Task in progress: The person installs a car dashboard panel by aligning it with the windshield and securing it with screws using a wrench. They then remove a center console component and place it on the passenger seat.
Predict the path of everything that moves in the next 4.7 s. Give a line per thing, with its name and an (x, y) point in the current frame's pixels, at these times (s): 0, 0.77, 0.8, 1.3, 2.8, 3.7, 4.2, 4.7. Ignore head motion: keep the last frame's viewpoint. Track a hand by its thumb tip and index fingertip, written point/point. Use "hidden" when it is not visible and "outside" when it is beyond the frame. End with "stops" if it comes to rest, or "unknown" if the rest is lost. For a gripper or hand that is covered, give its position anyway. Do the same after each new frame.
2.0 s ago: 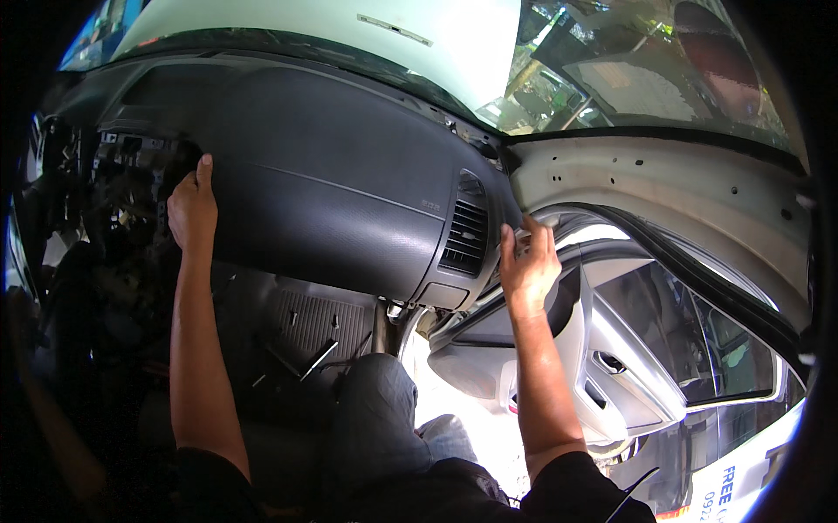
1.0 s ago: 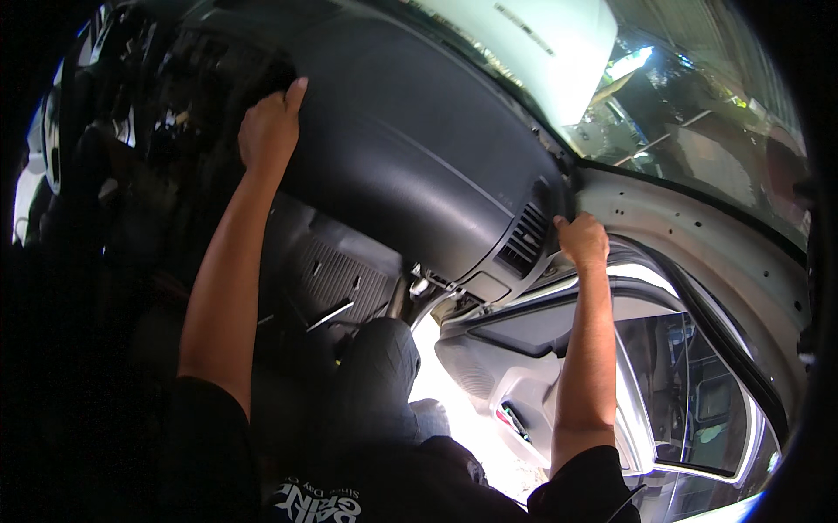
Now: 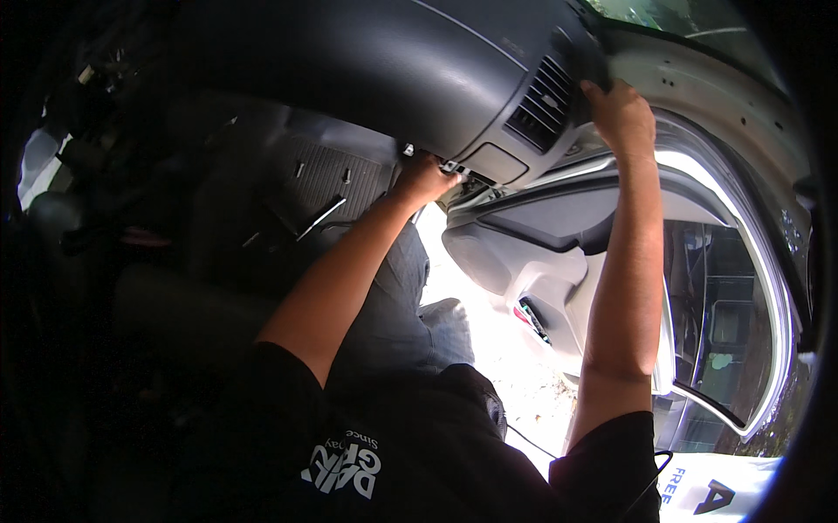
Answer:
large dark gray dashboard panel: (373, 39) (365, 29) (366, 31) (349, 20) (337, 1) outside outside outside
left hand: (453, 176)/(449, 150) (456, 172)/(447, 153) (457, 174)/(447, 153) (449, 175)/(440, 147) (476, 190)/(465, 150) (175, 140)/(189, 128) (174, 139)/(185, 127) (124, 180)/(138, 155)
right hand: (582, 80)/(607, 92) (491, 188)/(493, 183) (471, 196)/(476, 187) (447, 177)/(453, 172) (559, 104)/(551, 102) outside stops

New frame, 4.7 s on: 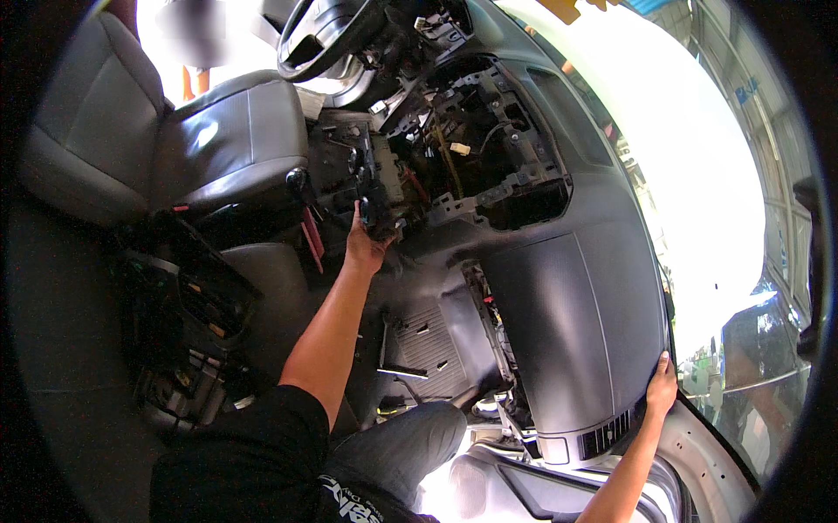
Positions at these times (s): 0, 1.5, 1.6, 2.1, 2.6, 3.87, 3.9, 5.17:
black climate control panel with dials: (372, 183) (431, 144) (422, 129) (422, 138) (410, 164) (447, 154) (446, 153) (460, 143)
left hand: (357, 203)/(375, 200) (402, 175)/(399, 162) (401, 166)/(400, 155) (428, 190)/(420, 173) (392, 194)/(387, 212) (433, 173)/(401, 149) (435, 172)/(402, 147) (433, 135)/(415, 114)

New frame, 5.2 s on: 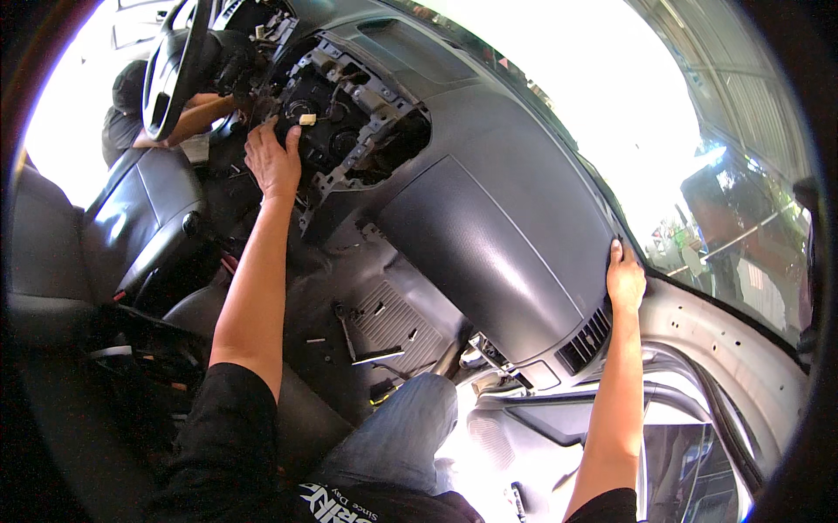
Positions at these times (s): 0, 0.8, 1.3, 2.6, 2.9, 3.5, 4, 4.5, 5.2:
black climate control panel with dials: (318, 124) hidden hidden (315, 143) stops
black plastic glove box with latch: (187, 457) (187, 457) (187, 457) (225, 484) (224, 497) outside outside (191, 481) (166, 325)
bunch of dashboard trim bezels: (151, 366) (151, 366) (151, 366) (151, 366) (151, 366) (151, 366) (151, 366) (151, 366) (190, 433)
left hand: (296, 128)/(273, 117) (307, 464)/(303, 451) (254, 464)/(241, 443) (194, 463)/(181, 452) (202, 477)/(192, 466) (221, 517)/(216, 521) (204, 502)/(190, 503) (123, 405)/(114, 399) (135, 436)/(143, 440)

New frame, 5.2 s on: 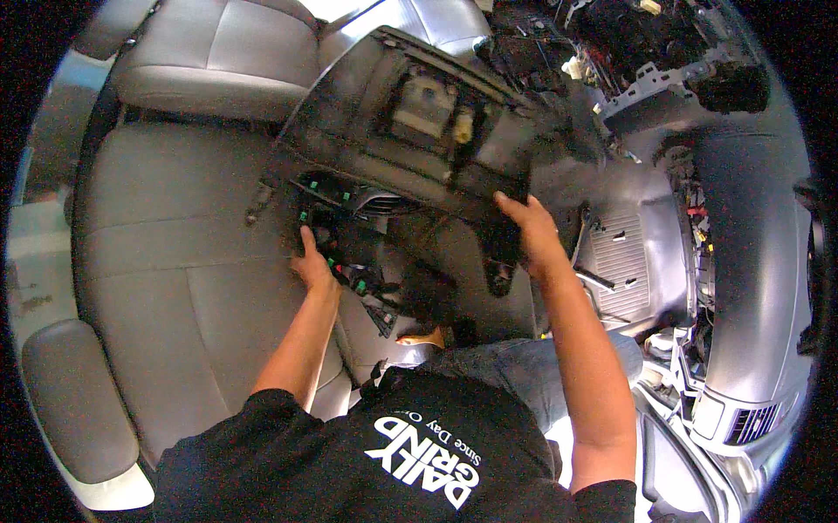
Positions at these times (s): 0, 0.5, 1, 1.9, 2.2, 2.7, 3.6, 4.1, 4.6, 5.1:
black plastic glove box with latch: (412, 131) (375, 138) (371, 182) (388, 223) (376, 210) (342, 201) (574, 336) (611, 422) (607, 456) outside
bunch of dashboard trim bezels: (367, 248) (366, 249) (386, 269) (396, 286) (389, 279) (382, 265) hidden hidden hidden hidden
left hand: (303, 229)/(309, 235) (311, 218)/(329, 217) (312, 225)/(332, 216) (301, 227)/(323, 215) (303, 230)/(324, 219) (278, 232)/(299, 219) (344, 201)/(375, 195) (396, 199)/(430, 201) (448, 340)/(482, 324) (464, 423)/(492, 403)
right hand: (497, 199)/(495, 193) (448, 184)/(449, 163) (443, 226)/(436, 201) (469, 281)/(465, 233) (462, 258)/(462, 203) (441, 244)/(422, 191) (554, 414)/(596, 387) (561, 449)/(602, 436) (568, 476)/(608, 458) outside/(585, 501)

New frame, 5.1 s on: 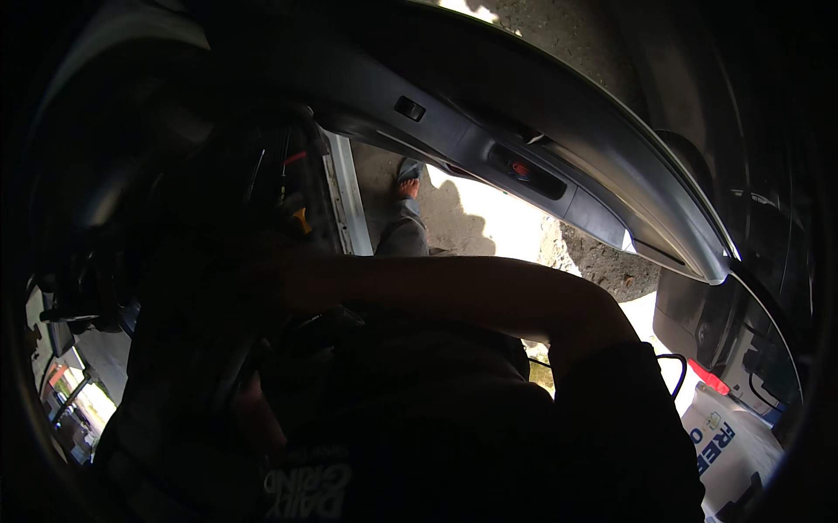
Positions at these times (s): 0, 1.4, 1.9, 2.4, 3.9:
black plastic glove box with latch: (190, 346) (359, 355) (366, 379) (515, 397) (665, 339)
bunch of dashboard trim bezels: hidden (309, 205) (362, 164) (544, 147) (698, 294)
left hand: (205, 358)/(209, 335) (299, 356)/(303, 332) (258, 308)/(270, 282) (350, 250)/(377, 235) (650, 289)/(656, 292)
right hand: (267, 306)/(236, 276) (473, 323)/(441, 300) (486, 377)/(489, 351) (542, 415)/(588, 402) (650, 392)/(654, 377)

